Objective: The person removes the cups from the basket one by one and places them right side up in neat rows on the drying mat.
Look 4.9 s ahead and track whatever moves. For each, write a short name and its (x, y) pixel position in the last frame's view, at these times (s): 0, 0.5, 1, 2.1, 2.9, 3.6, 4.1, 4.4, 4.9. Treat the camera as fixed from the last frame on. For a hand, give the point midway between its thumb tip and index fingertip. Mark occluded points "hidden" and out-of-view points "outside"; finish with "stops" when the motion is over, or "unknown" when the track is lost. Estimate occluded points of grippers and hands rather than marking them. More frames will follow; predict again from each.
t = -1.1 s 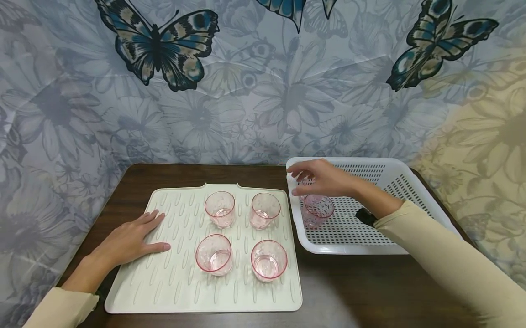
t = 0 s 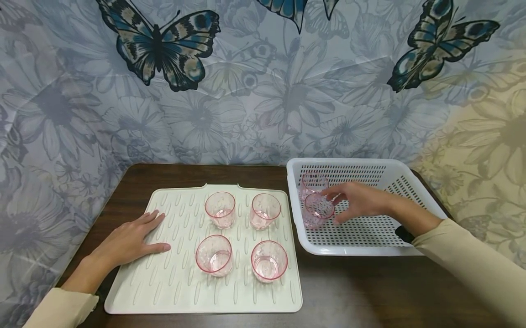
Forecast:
clear pink cup: (318, 210) (318, 212) (319, 199) (288, 176) (222, 195) (177, 233) (173, 250) (176, 251) (177, 250)
right hand: (334, 210) (325, 212) (326, 197) (296, 172) (227, 194) (181, 230) (178, 248) (180, 249) (186, 231)

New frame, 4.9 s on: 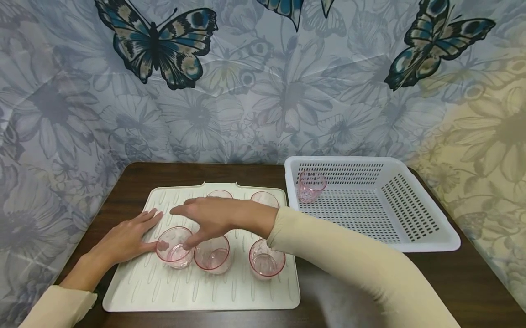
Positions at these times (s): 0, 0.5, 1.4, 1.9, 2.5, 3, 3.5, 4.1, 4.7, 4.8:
clear pink cup: (311, 187) (311, 187) (311, 187) (309, 187) (305, 167) (280, 158) (234, 161) (191, 179) (179, 203) (179, 205)
right hand: (184, 229) (264, 175) (321, 180) (322, 179) (319, 159) (296, 149) (250, 152) (200, 176) (186, 197) (186, 199)

